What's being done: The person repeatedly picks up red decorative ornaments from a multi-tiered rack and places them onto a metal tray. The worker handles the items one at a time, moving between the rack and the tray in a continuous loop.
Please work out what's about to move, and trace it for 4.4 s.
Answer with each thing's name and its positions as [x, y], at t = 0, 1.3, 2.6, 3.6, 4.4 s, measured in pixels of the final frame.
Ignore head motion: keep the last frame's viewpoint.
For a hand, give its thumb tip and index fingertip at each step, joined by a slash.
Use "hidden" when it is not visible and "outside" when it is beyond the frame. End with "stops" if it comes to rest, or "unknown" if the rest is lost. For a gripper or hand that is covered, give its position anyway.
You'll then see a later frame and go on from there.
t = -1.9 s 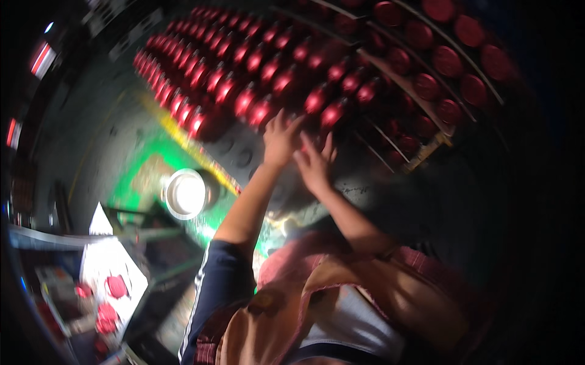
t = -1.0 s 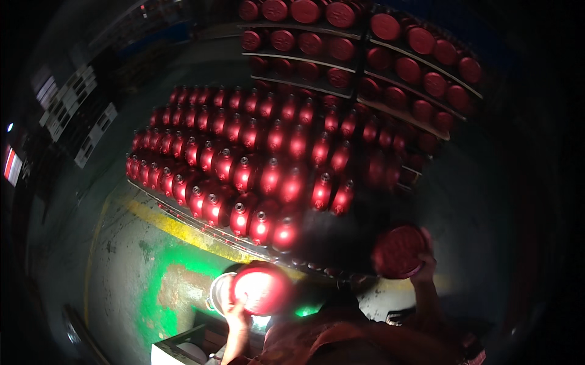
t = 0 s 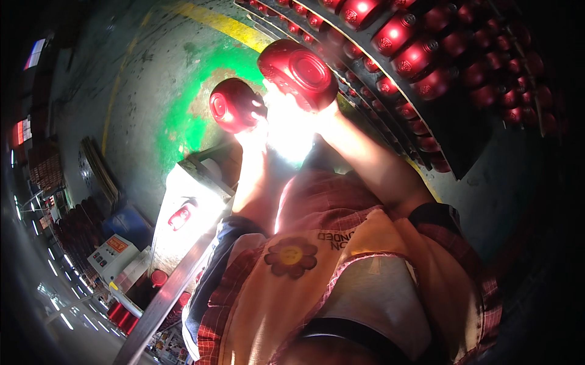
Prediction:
round red bottle: [236, 106] [161, 271] hidden hidden hidden
round red bottle: [298, 75] [188, 275] [165, 242] hidden hidden
round red bottle: hidden hidden hidden [456, 67] [453, 98]
left hand: [258, 133]/[277, 116] [159, 270]/[149, 272] [148, 263]/[143, 262] [435, 87]/[454, 73] [425, 103]/[435, 83]
right hand: [314, 68]/[282, 63] [190, 284]/[177, 268] [221, 271]/[209, 269] [472, 78]/[484, 69] [485, 123]/[499, 119]

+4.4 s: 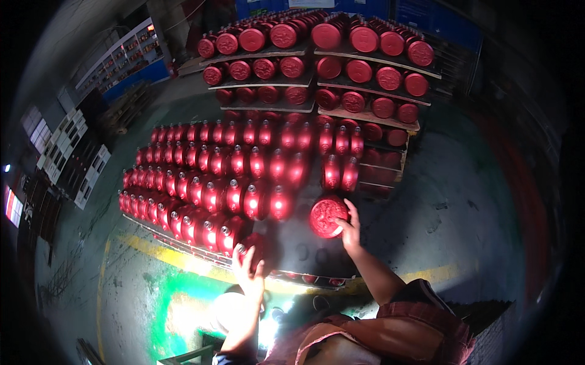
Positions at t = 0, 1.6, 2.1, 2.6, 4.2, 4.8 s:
round red bottle: [250, 252] [208, 338] outside hidden hidden hidden
round red bottle: [329, 217] [244, 314] [304, 361] outside hidden hidden
left hand: [261, 265]/[251, 250] [199, 355]/[207, 343] outside unknown
right hand: [336, 221]/[346, 201] [248, 302]/[230, 311] [310, 349]/[296, 344] outside [327, 354]/[324, 344] [261, 217]/[266, 195]

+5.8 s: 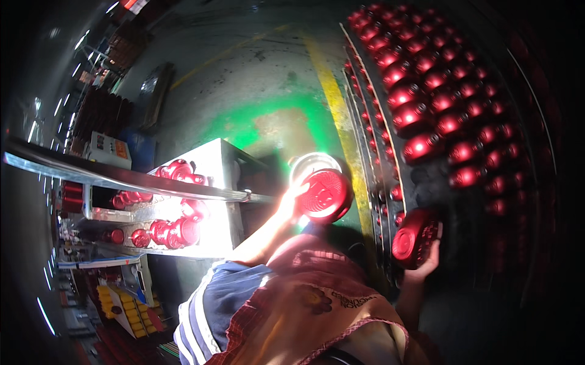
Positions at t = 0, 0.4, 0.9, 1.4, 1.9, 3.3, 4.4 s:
round red bottle: [324, 195] [281, 174] [275, 171] [420, 201] [433, 213] stops
round red bottle: [416, 238] [323, 180] [319, 186] [451, 268] stops
round red bottle: [421, 145] [421, 145] [421, 145] [421, 145] [421, 145] [302, 144] [319, 155]
round red bottle: hidden hidden hidden hidden [507, 268] [356, 182] [481, 302]
left hand: [310, 188]/[318, 176] [276, 165]/[293, 162] [264, 165]/[278, 164] [412, 212]/[427, 200] [437, 205]/[451, 195] [291, 139]/[314, 143] [315, 133]/[327, 124]
right hand: [439, 242]/[436, 221] [335, 174]/[319, 164] [335, 177]/[330, 166] [449, 269]/[467, 261] [475, 270]/[494, 265] [357, 198]/[367, 176] [500, 319]/[516, 299]

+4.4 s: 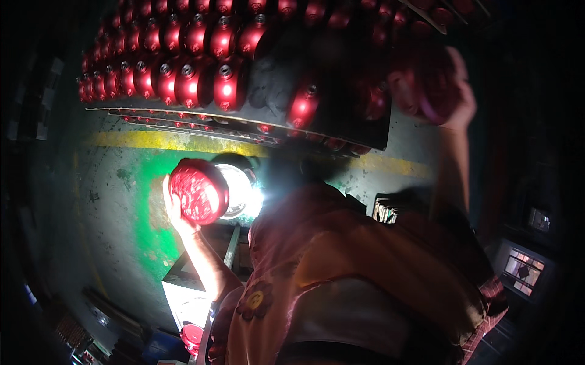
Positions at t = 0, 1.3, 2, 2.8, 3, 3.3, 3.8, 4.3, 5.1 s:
round red bottle: [304, 103] [304, 103] [301, 105] [313, 352] outside outside [195, 355] [200, 362] outside
round red bottle: [372, 97] [372, 97] [366, 101] [331, 307] [310, 342] outside [191, 345] [198, 344] [197, 350]
round red bottle: [198, 192] [268, 100] [272, 106] outside outside outside [212, 361] outside outside
round red bottle: [426, 84] [392, 90] [388, 127] [354, 289] [329, 325] [262, 356] [205, 329] [213, 332] [189, 333]
left hand: [172, 198]/[168, 177] [285, 85]/[290, 70] [304, 111]/[311, 99] [315, 352]/[308, 348] outside outside [193, 353]/[187, 352] [200, 360]/[195, 358] outside
right hand: [462, 76]/[450, 48] [383, 73]/[382, 64] [369, 103]/[367, 91] [340, 305]/[334, 306] [316, 342]/[308, 344] outside [190, 348]/[186, 348] [199, 353]/[194, 350] [204, 364]/[196, 363]

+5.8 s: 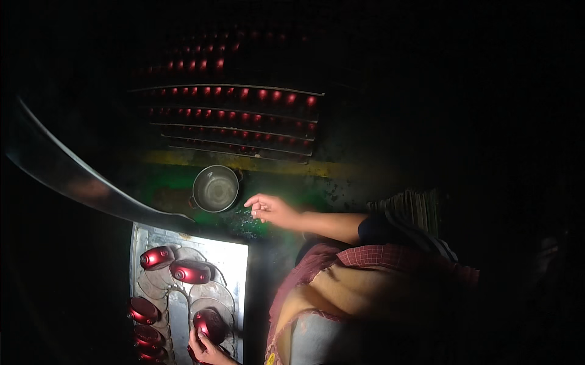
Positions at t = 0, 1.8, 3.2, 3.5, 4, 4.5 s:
round red bottle: hidden [241, 93] [239, 78] [254, 68] stops
round red bottle: hidden [293, 74] [281, 55] [287, 57] stops
left hand: [197, 332]/[191, 327] [231, 89]/[215, 96] [234, 85]/[228, 74] [260, 73]/[260, 63] [225, 75]/[225, 60] [217, 79]/[211, 66]
right hand: [252, 214]/[246, 207] [304, 70]/[294, 70] [282, 60]/[280, 48] [283, 67]/[282, 54] [260, 40]/[263, 31] [281, 28]/[284, 17]

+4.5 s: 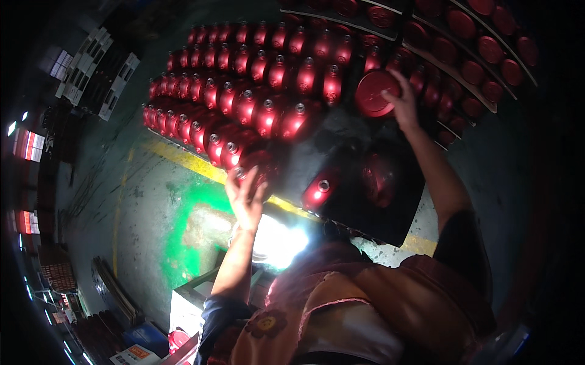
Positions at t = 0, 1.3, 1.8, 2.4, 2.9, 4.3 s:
round red bottle: [321, 189] [321, 189] [321, 189] [321, 189] [323, 188] outside
round red bottle: [378, 178] [378, 178] [378, 178] [378, 178] [389, 179] outside
round red bottle: [253, 172] [217, 259] [273, 177] [279, 175] [290, 176] outside
round red bottle: [378, 93] [281, 267] [435, 192] [419, 188] [418, 205] outside
left hand: [263, 188]/[253, 169] [207, 262]/[217, 251] [278, 183]/[272, 166] [289, 170]/[297, 163] [311, 191]/[332, 170] outside
right hand: [382, 92]/[392, 69] [298, 247]/[282, 236] [432, 187]/[441, 170] [418, 172]/[414, 160] [398, 188]/[399, 166] outside

